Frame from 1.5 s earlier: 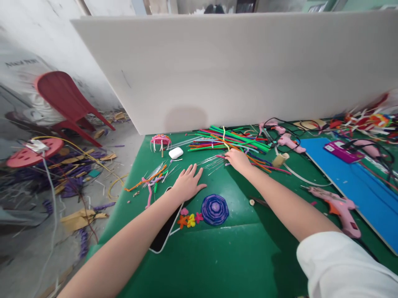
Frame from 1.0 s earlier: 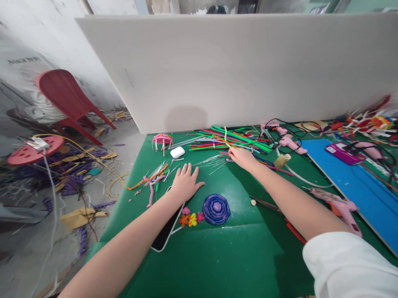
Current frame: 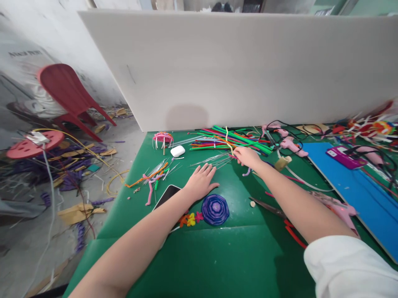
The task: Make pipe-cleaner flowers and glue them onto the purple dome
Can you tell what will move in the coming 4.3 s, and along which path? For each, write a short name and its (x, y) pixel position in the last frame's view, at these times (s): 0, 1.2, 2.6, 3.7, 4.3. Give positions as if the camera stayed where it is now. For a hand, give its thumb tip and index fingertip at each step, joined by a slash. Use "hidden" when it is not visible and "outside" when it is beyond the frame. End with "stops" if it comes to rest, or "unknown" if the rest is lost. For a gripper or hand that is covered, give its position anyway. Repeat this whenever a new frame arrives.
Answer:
thin silver wires: (217, 161) (208, 161) (224, 156) (222, 153) hidden
left hand: (220, 184)/(217, 168) (196, 192)/(189, 175) (218, 171)/(215, 158) (211, 157)/(213, 157) (230, 154)/(235, 151)
right hand: (233, 152)/(234, 158) (203, 171)/(202, 171) (232, 171)/(227, 163) (292, 190)/(287, 188) (264, 175)/(260, 175)

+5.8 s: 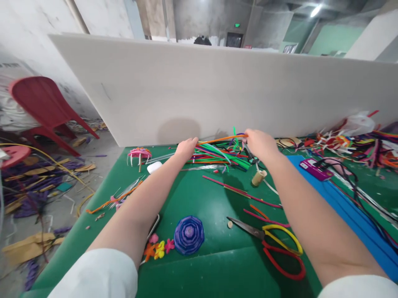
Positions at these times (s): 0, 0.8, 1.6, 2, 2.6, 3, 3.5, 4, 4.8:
bundle of multicolored pipe cleaners: (219, 152) (206, 153) (206, 139) (203, 152) (205, 139) (207, 141) (208, 146) (212, 137) (199, 153)
bunch of gray wire stems: (162, 157) (162, 157) (162, 157) (162, 157) (162, 157) (178, 152) (179, 154) (190, 153) hidden
left hand: (192, 146)/(196, 144) (196, 164)/(193, 160) (199, 163)/(199, 164) (196, 169)/(197, 169) (194, 166)/(198, 167) (178, 158)/(179, 157) (176, 160)/(175, 157) (188, 159)/(189, 156) (181, 180)/(186, 178)
right hand: (247, 137)/(245, 137) (209, 167)/(210, 146) (217, 149)/(217, 146) (211, 162)/(212, 154) (215, 148)/(213, 143) (218, 152)/(216, 146) (219, 153)/(219, 151) (222, 148)/(222, 146) (200, 159)/(203, 153)

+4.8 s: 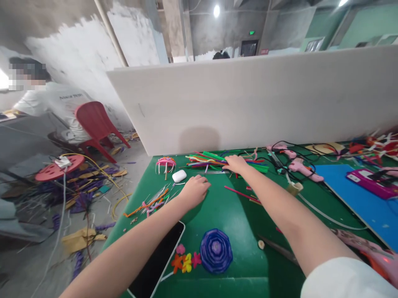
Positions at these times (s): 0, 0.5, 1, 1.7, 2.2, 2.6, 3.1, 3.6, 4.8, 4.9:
left hand: (206, 189)/(211, 187) (214, 170)/(214, 157) (216, 171)/(214, 160) (216, 172)/(214, 161) unknown
right hand: (223, 167)/(225, 161) (226, 149)/(226, 150) (224, 155)/(224, 151) (224, 153)/(222, 151) (224, 155)/(221, 152) (223, 153)/(220, 151) (223, 153)/(218, 150) (222, 153)/(218, 151) (227, 155)/(222, 156) (229, 156)/(223, 157)

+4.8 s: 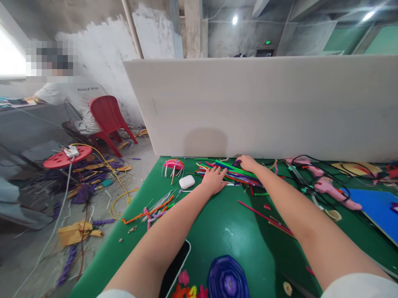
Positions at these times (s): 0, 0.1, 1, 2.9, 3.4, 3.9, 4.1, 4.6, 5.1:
pink twisted pipe cleaner: (150, 221) (150, 221) (150, 221) (150, 221) (150, 221) (150, 221) (150, 221) (148, 239) (139, 248)
right hand: (241, 164)/(235, 164) (243, 164)/(236, 165) (242, 160)/(243, 160) (266, 210)/(263, 211) (184, 182)/(184, 178) (165, 221)/(164, 220) (209, 271)/(204, 263) unknown

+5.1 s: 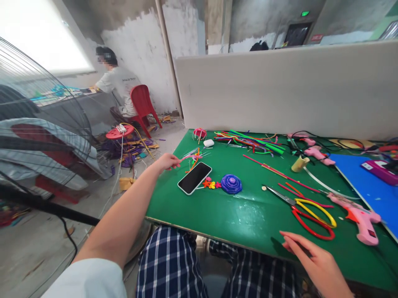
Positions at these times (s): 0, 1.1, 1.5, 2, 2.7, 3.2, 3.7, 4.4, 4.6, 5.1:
long pink pipe cleaner: (280, 174) (280, 174) (280, 174) (280, 174) (259, 161) (257, 161) (252, 138) hidden hidden hidden
pink twisted pipe cleaner: (187, 157) (201, 149) stops
orange pipe cleaner: (194, 161) (195, 155) (199, 145) (205, 145) stops
left hand: (185, 162)/(180, 165) (199, 161)/(193, 162) (198, 151)/(192, 152) (204, 154)/(201, 149) (242, 156)/(244, 149) (233, 157)/(235, 157) (197, 154)/(194, 155) (200, 155)/(201, 154) (201, 157)/(203, 156) (201, 159)/(202, 158)
right hand: (287, 242)/(280, 236) (292, 234)/(285, 231) (303, 217)/(294, 213) (293, 176)/(293, 179) (280, 166)/(280, 168) (286, 167)/(287, 171) (265, 140)/(264, 140) (247, 143)/(248, 143) (241, 144)/(242, 136) (249, 137)/(249, 134)

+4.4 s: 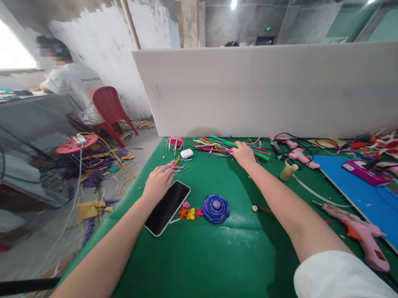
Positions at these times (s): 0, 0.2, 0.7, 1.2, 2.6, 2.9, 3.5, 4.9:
left hand: (174, 174)/(177, 173) (175, 178)/(178, 175) (174, 183)/(177, 180) (173, 185)/(176, 182) (173, 185)/(177, 183) (182, 173)/(185, 168) (216, 159)/(217, 143) (205, 146)/(204, 140)
right hand: (232, 153)/(233, 151) (226, 153)/(225, 144) (233, 145)/(233, 141) (225, 157)/(227, 150) (234, 147)/(229, 145) (231, 148)/(226, 144) (230, 161)/(229, 138) (230, 151)/(232, 141)

